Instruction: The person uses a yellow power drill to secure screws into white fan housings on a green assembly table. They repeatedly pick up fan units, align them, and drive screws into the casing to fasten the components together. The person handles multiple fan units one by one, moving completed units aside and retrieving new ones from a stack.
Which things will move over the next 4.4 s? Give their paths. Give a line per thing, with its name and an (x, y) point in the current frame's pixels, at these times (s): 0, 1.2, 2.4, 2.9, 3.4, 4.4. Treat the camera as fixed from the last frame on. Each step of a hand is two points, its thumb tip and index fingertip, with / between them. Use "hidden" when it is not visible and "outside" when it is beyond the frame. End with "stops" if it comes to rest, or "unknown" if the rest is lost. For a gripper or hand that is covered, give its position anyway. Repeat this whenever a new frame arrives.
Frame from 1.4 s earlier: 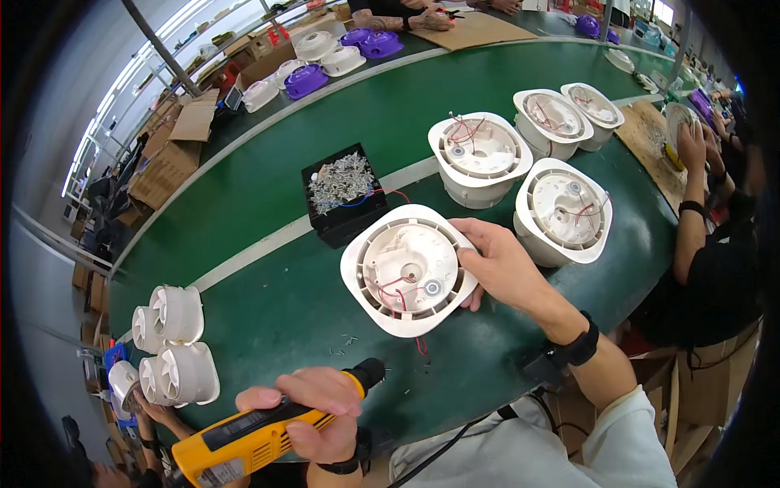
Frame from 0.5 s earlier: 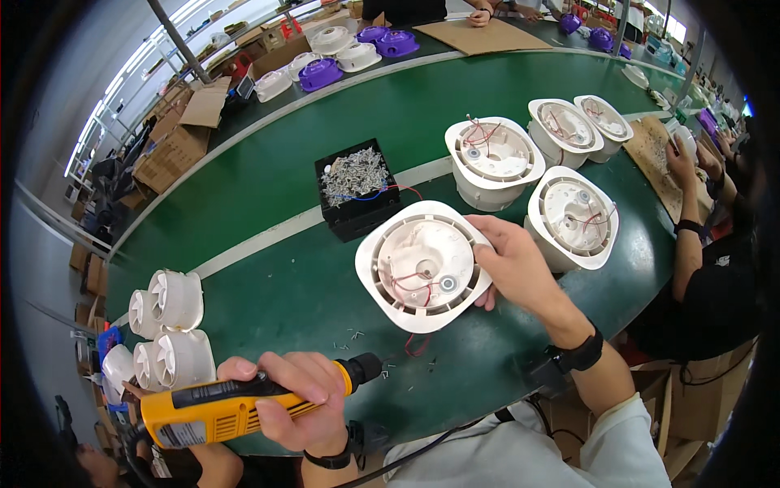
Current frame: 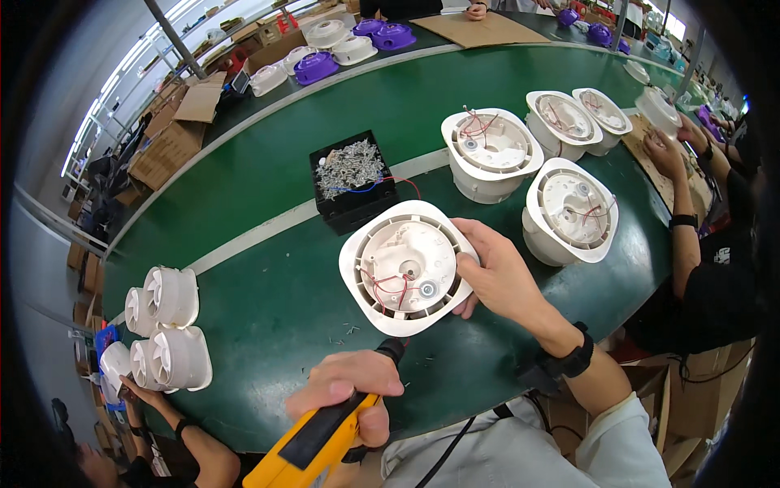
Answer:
yellow power drill: (319, 437) (225, 410) (268, 384) hidden hidden (229, 396)
white fan housing: (408, 267) (451, 267) (601, 201) (601, 191) stops
left hand: (380, 428)/(339, 383) (206, 434)/(246, 400) (221, 415)/(200, 379) (224, 395)/(206, 366) (222, 392)/(203, 361) (226, 403)/(247, 380)
right hand: (461, 258)/(446, 233) (460, 343)/(458, 275) (605, 247)/(603, 216) (630, 197)/(630, 193) (613, 180)/(615, 180) (604, 213)/(598, 196)

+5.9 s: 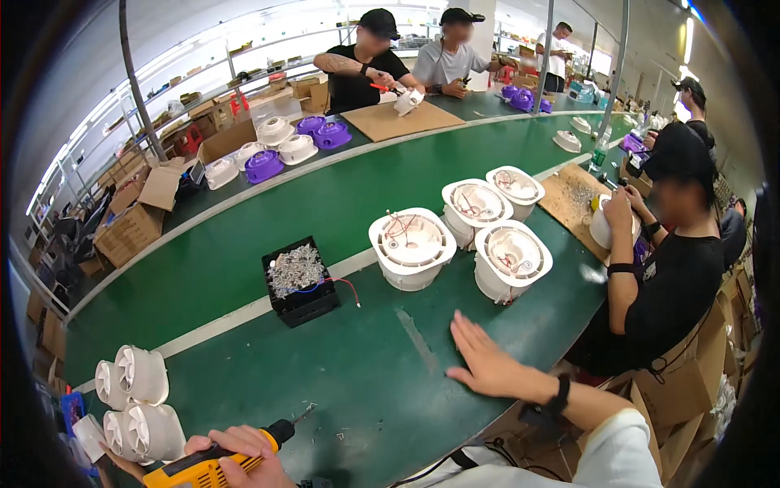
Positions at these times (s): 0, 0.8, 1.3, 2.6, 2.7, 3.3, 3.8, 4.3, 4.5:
yellow power drill: (217, 464) (235, 475) outside (259, 365) (260, 365) (295, 359) (302, 364) stops
bunch of small loose screws: (335, 429) (335, 429) (335, 429) (335, 429) (335, 429) (335, 429) (335, 429) (335, 429) (383, 396)
left hand: (221, 461)/(203, 433) outside/(184, 476) outside (274, 380)/(253, 362) (272, 382)/(251, 363) (300, 379)/(279, 352) (306, 404)/(300, 383) (312, 382)/(319, 368) (356, 374)/(370, 371)
right hand: (451, 369)/(458, 327) (380, 442)/(368, 387) (307, 443)/(284, 397) (331, 413)/(315, 376) (329, 419)/(311, 382) (434, 393)/(406, 392) outside (389, 470)/outside (393, 459)/(369, 485)

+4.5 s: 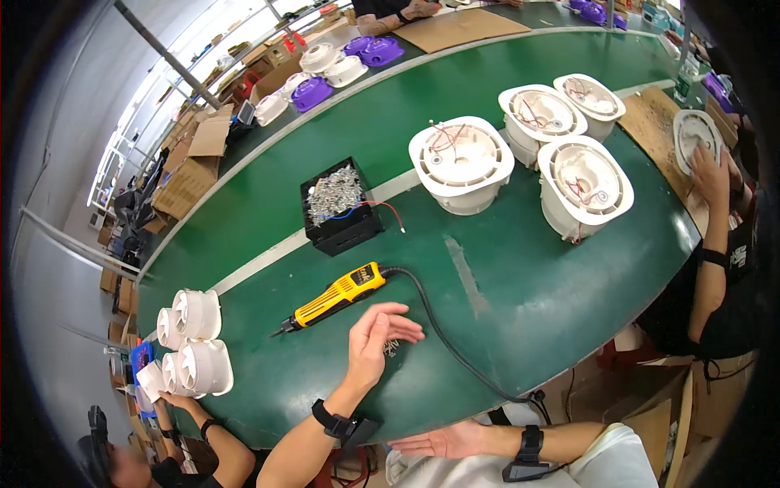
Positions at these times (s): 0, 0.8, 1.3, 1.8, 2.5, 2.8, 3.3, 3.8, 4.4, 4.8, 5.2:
yellow power drill: (335, 296) (335, 296) (335, 296) (335, 296) (334, 301) (338, 301) hidden hidden (204, 400) (170, 351) (155, 376)
white fan housing: (196, 315) (196, 315) (196, 315) (196, 315) (236, 296) (248, 294) (173, 320) (247, 290) (357, 327) (374, 327) (374, 327)
white fan housing: (205, 367) (205, 367) (205, 367) (205, 367) (249, 362) stops
bunch of small loose screws: (391, 348) (450, 429) hidden hidden hidden hidden hidden hidden hidden hidden hidden
left hand: (383, 313)/(404, 309) (302, 354)/(329, 349) (300, 367)/(312, 363) (196, 327)/(178, 320) (254, 327)/(227, 310) (269, 326)/(239, 302) (348, 347)/(307, 322) outside/(225, 458) (201, 421)/(203, 375) (155, 356)/(159, 305) (137, 381)/(137, 331)
right hand: (422, 406)/(393, 430) (433, 406)/(418, 417) (324, 261)/(351, 272) (321, 201)/(321, 193) (370, 302)/(354, 271) (375, 299)/(362, 275) (278, 399)/(244, 367) (268, 305)/(261, 293) (355, 363)/(345, 335) (329, 390)/(315, 368) (308, 429)/(300, 382)

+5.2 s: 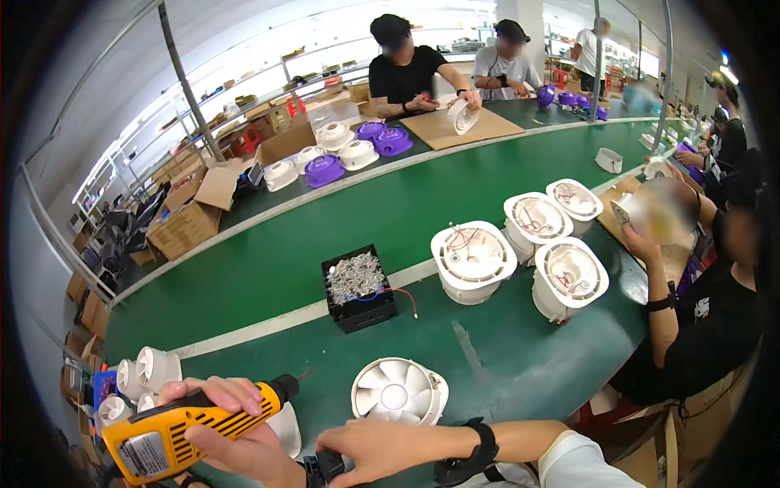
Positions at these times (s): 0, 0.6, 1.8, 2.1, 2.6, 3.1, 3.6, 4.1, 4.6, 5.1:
yellow power drill: (193, 427) (212, 408) (294, 462) (294, 466) (300, 457) (300, 447) (256, 439) (273, 454) (244, 458) (241, 454)
white fan housing: (399, 396) (399, 396) (381, 390) (381, 388) (381, 386) (381, 387) (384, 387) (392, 374) (405, 365) (405, 363)
left hand: (189, 433)/(179, 378) (225, 383)/(205, 360) outside/(328, 424) outside/(327, 423) outside/(338, 416) (322, 483)/(348, 407) (262, 476)/(287, 404) (302, 477)/(297, 412) (251, 487)/(258, 424) (244, 480)/(253, 420)
right hand: (339, 486)/(323, 444) (334, 478)/(342, 451) (383, 383)/(369, 358) (385, 381)/(371, 356) (383, 382)/(371, 358) (385, 382)/(369, 359) (383, 384)/(369, 356) (391, 370)/(385, 342) (410, 418)/(407, 408) (407, 422)/(388, 412)

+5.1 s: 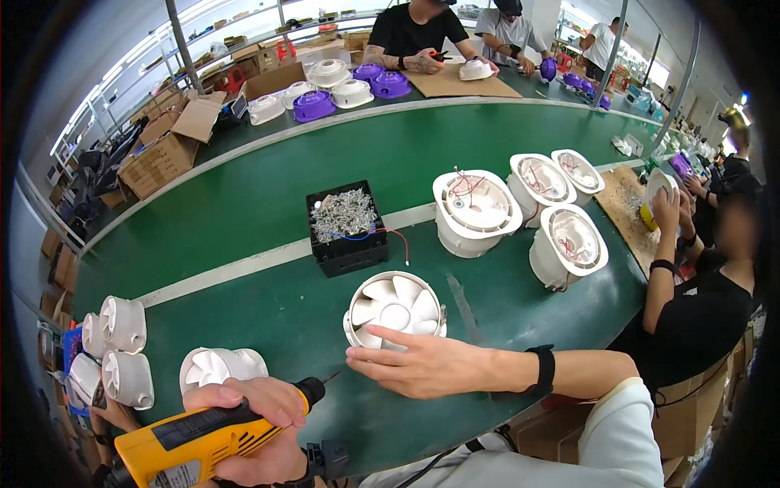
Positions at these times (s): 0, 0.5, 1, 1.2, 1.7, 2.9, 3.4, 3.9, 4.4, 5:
yellow power drill: (210, 436) (202, 427) (233, 414) (237, 419) (263, 402) (285, 352) (251, 363) (227, 379) (284, 394) (313, 381)
white fan housing: (395, 316) (384, 326) (383, 336) (384, 337) (382, 336) (384, 335) (385, 334) (404, 314) (392, 337) (395, 332)
left hand: (218, 475)/(223, 388) (209, 470)/(221, 379) (236, 452)/(261, 367) (245, 470)/(265, 368) (263, 469)/(293, 353) (327, 388)/(335, 325) (264, 395)/(277, 321) (229, 425)/(261, 326) (288, 463)/(318, 338) (310, 463)/(331, 326)
right hand: (396, 383)/(375, 371) (369, 351)/(362, 302) (378, 358)/(369, 302) (383, 353)/(369, 306) (385, 351)/(367, 303) (381, 352)/(371, 307) (378, 352)/(372, 297) (391, 341)/(395, 280) (393, 352)/(373, 312) (390, 351)/(373, 312)

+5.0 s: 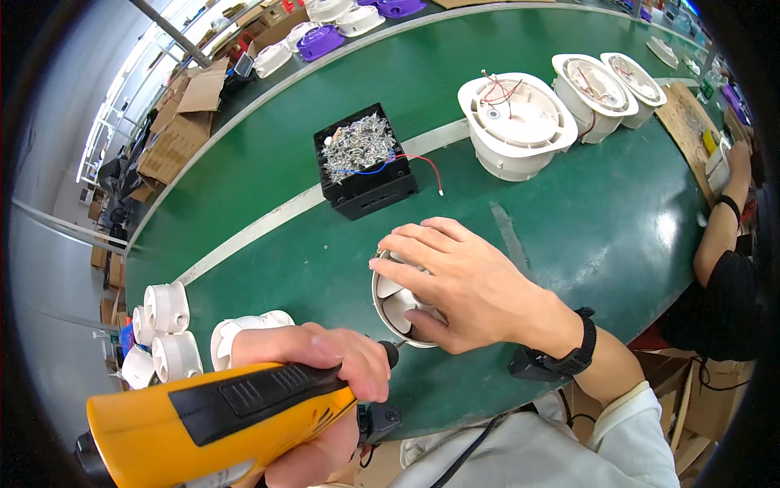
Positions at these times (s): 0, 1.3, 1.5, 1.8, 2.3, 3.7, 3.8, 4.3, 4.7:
yellow power drill: (244, 412) (188, 409) (192, 398) (195, 402) (204, 368) (193, 421) (199, 410) (188, 410) (196, 419)
white fan housing: (417, 292) (415, 287) (413, 284) (422, 296) (421, 297) (439, 285) (440, 284) (406, 274) (437, 297)
left hand: outside/(279, 325) (196, 462)/(228, 340) (200, 457)/(245, 325) (206, 463)/(257, 321) (234, 449)/(288, 308) (203, 459)/(239, 351) (204, 456)/(238, 344) (199, 447)/(215, 352) (201, 448)/(214, 365)
right hand: (412, 314)/(385, 269) (412, 338)/(387, 251) (418, 328)/(398, 244) (436, 340)/(393, 263) (432, 343)/(394, 266) (459, 248)/(479, 241) (459, 250)/(475, 240) (434, 300)/(417, 206) (495, 360)/(455, 362)

